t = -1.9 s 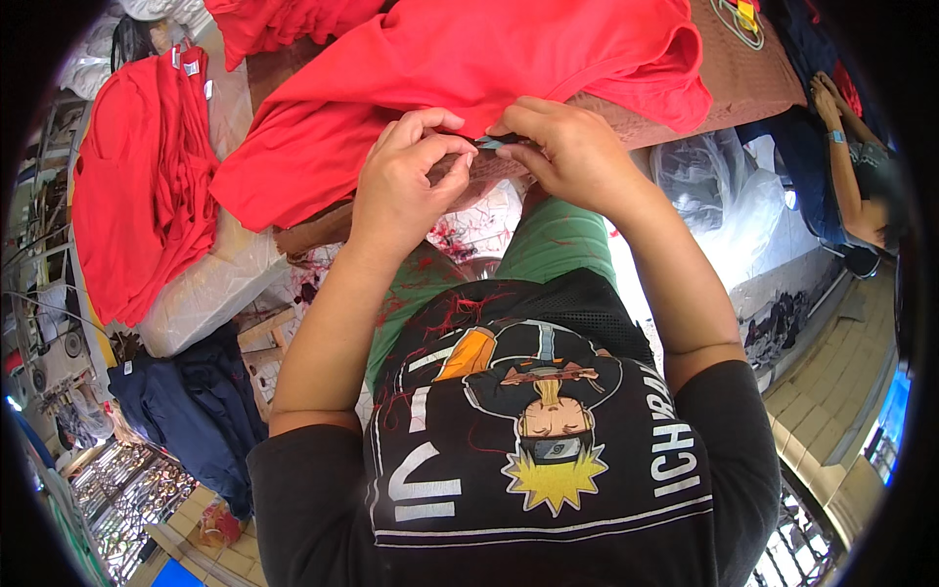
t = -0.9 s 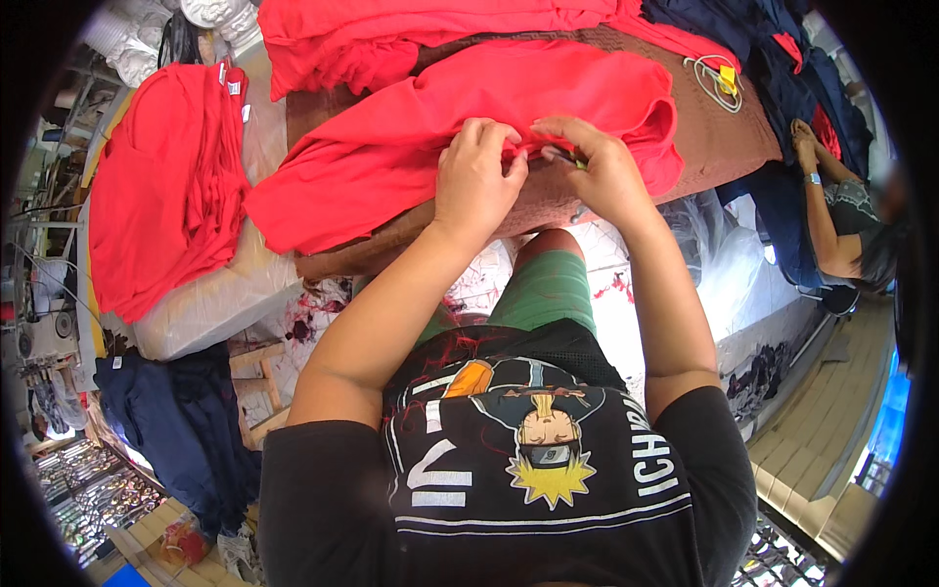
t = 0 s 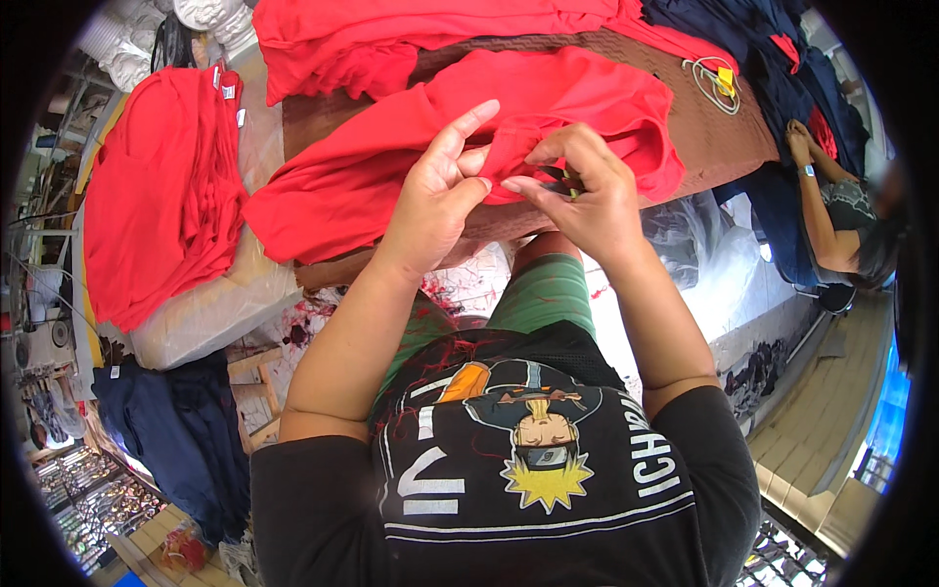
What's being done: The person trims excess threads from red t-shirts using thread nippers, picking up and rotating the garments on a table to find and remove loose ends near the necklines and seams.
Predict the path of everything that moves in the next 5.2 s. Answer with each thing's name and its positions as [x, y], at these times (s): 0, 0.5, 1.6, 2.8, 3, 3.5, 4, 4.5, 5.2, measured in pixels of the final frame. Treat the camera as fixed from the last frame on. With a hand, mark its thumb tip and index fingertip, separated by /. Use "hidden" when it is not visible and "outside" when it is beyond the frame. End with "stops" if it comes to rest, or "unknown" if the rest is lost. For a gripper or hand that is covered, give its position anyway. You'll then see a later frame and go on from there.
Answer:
red t-shirt: [433, 132] [460, 125] [467, 137] [361, 337] [361, 337] [427, 119] [463, 111] [442, 65] [415, 138]
thread nippers: [565, 179] [563, 199] [572, 201] hidden hidden [687, 161] [698, 135] [661, 125] [625, 118]
left hand: [491, 185]/[495, 108] [513, 173]/[515, 161] [511, 213]/[496, 190] outside outside [265, 73]/[287, 70] [245, 7]/outside [73, 242]/[71, 134] [600, 338]/[592, 328]
right hand: [519, 181]/[532, 156] [523, 204]/[532, 178] [560, 204]/[546, 165] outside [712, 537]/[704, 531] [649, 152]/[639, 158] [701, 102]/[681, 103] [807, 183]/[796, 129] [615, 115]/[624, 108]

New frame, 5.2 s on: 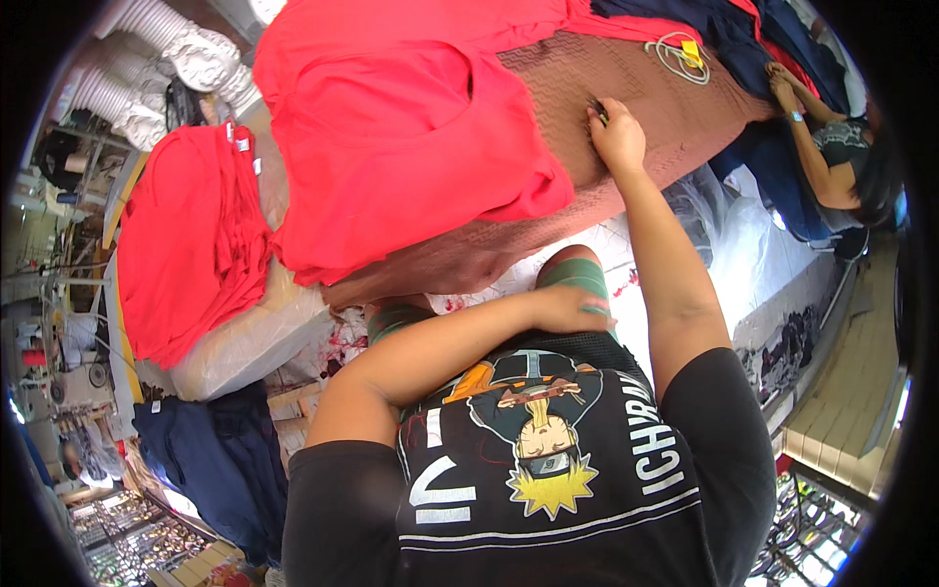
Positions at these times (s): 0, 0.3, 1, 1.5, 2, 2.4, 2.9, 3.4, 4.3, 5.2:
red t-shirt: [411, 161] [411, 161] [411, 161] [410, 173] [361, 177] [368, 184] [366, 146] [406, 161] [308, 20] [402, 140]
thread nippers: [600, 112] [601, 114] [596, 111] [593, 139] [614, 146] [601, 163] [564, 99] [535, 57] hidden [626, 142]
left hand: [610, 319]/[605, 314] [611, 329]/[611, 334] [600, 320]/[600, 312] [369, 222]/[361, 207] [299, 280]/[324, 285] [294, 243]/[286, 233] [131, 169]/[180, 148] [267, 208]/[279, 206] unknown
right hand: [590, 111]/[597, 103] [592, 112]/[600, 107] [590, 112]/[595, 105] [576, 140]/[577, 136] [586, 148]/[595, 163] [582, 174]/[585, 172] outside [517, 60]/[521, 69] unknown

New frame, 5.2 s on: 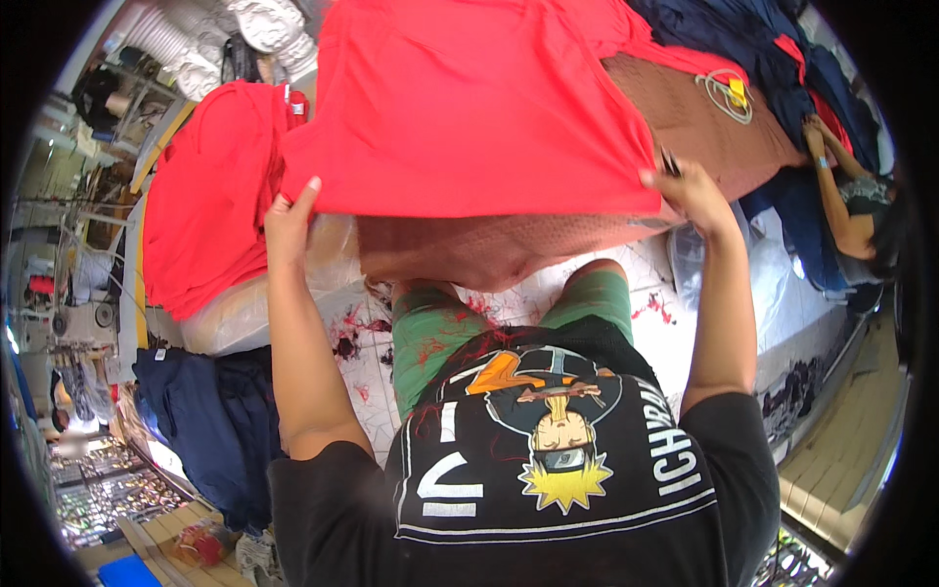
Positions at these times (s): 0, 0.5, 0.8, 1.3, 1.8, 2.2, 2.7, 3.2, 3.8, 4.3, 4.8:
red t-shirt: [469, 125] [462, 107] [474, 25] [133, 148] [208, 186] stops
red t-shirt: [535, 19] [535, 19] [535, 19] [535, 19] [535, 19] outside [528, 10] [503, 17] [407, 71] [517, 138] [493, 158]
thread nippers: [671, 164] hidden hidden hidden [633, 0] [647, 141] [654, 100] [486, 223] [677, 144] [706, 192] [662, 203]
left hand: [316, 180]/[317, 173] [284, 149]/[289, 138] [121, 100]/[149, 68] [52, 243]/[56, 233] [169, 142]/[163, 140] [334, 34]/[327, 41] [426, 83]/[436, 66] outside unknown
right hand: [638, 172]/[644, 183] [705, 120]/[705, 138] unknown

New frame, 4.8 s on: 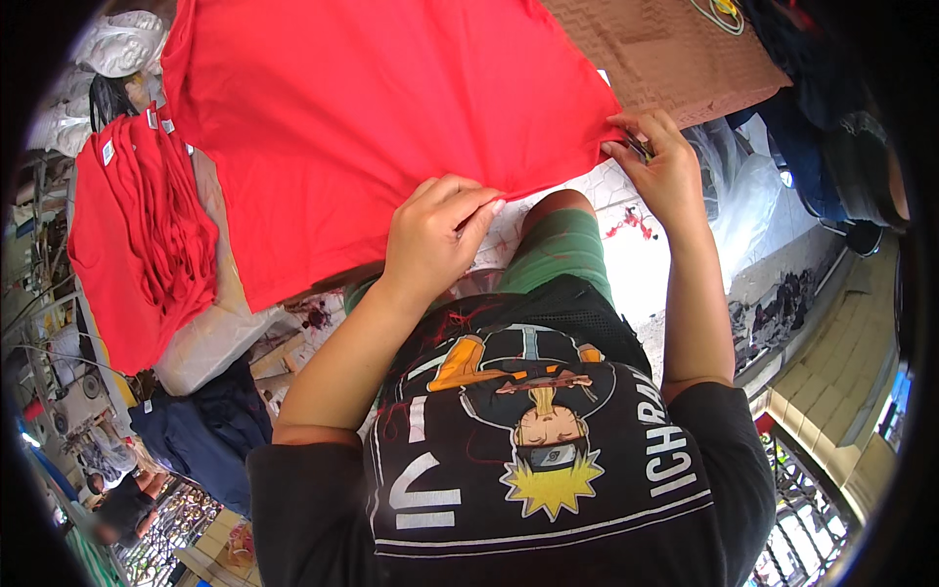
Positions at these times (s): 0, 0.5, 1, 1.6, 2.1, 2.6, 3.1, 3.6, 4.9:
red t-shirt: [389, 125] [351, 127] [338, 134] [329, 143] [332, 130] [326, 138] [312, 149] [307, 150] [342, 165]
thread nippers: [637, 147] [668, 111] [507, 145] [505, 135] [514, 130] [482, 128] [477, 130] [464, 131] [527, 111]
left hand: [493, 204]/[491, 194] [220, 171]/[228, 144] [329, 179]/[342, 126] [440, 156]/[428, 126] [405, 160]/[402, 143] [433, 143]/[428, 124] [427, 122]/[422, 120] [431, 120]/[426, 118] [319, 202]/[337, 221]
right hand: [607, 140]/[616, 117] [635, 94]/[637, 84] [507, 153]/[492, 129] [492, 138]/[491, 107] [501, 136]/[501, 113] [471, 138]/[467, 124] [470, 140]/[464, 127] [467, 138]/[458, 125] [515, 127]/[497, 105]

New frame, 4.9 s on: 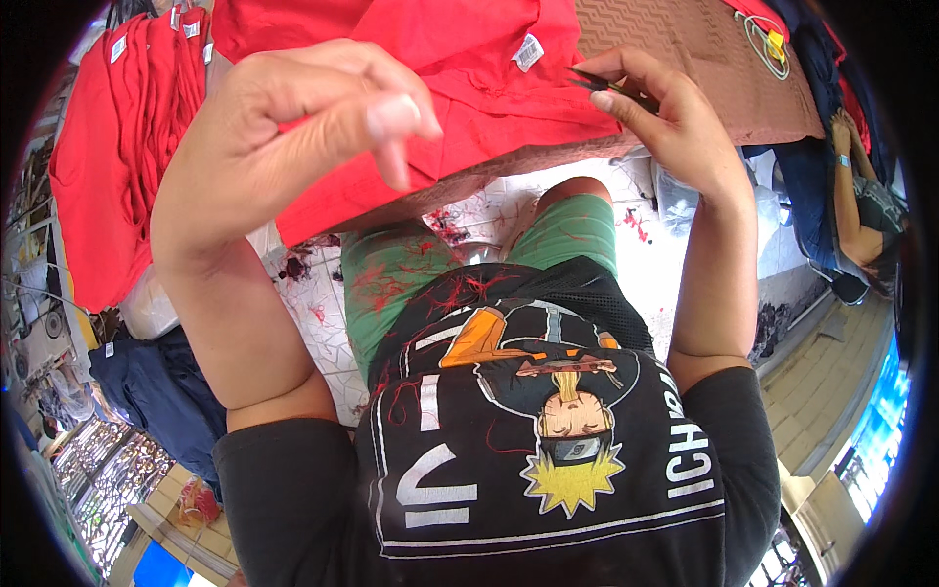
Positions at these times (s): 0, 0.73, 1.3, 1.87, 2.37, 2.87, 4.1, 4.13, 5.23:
red t-shirt: [448, 73] [455, 55] [397, 63] [381, 55] [380, 66] [381, 65] [381, 61] [379, 61] [370, 75]
thread nippers: [609, 88] [712, 138] [629, 122] [628, 115] [582, 127] [571, 128] [563, 116] [562, 115] [535, 107]
left hand: [413, 105]/[413, 140] [424, 72]/[426, 61] [562, 134]/[570, 105] [516, 117]/[510, 100] [530, 107]/[522, 98] [524, 90]/[516, 90] [523, 79]/[516, 87] [527, 81]/[517, 90] [386, 172]/[371, 165]
right hand: [594, 100]/[578, 74] [666, 116]/[658, 123] [604, 114]/[608, 99] [603, 117]/[611, 87] [572, 131]/[568, 111] [569, 134]/[562, 114] [560, 122]/[556, 104] [560, 123]/[556, 103] [522, 122]/[520, 90]

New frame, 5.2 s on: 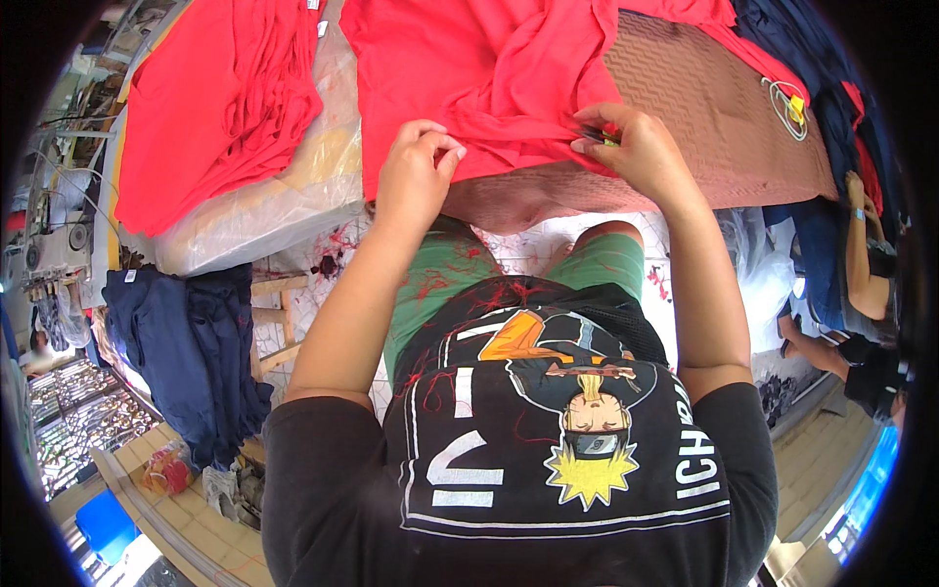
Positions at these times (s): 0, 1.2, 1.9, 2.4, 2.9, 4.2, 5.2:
red t-shirt: [477, 81] [523, 100] [500, 91] [503, 93] [498, 98] [475, 115] [506, 90]
thread nippers: [597, 135] hidden [463, 142] [454, 143] [450, 161] [671, 105] [502, 128]
left hand: [470, 162]/[457, 156] [371, 213]/[368, 197] [399, 147]/[397, 143] [402, 186]/[402, 185] [409, 164]/[405, 156] [312, 161]/[327, 141] [423, 153]/[428, 137]
right hand: [586, 144]/[587, 121] [755, 150]/[773, 146] [463, 148]/[449, 134] [457, 152]/[442, 140] [457, 168]/[443, 155] [644, 123]/[629, 106] [483, 139]/[487, 119]

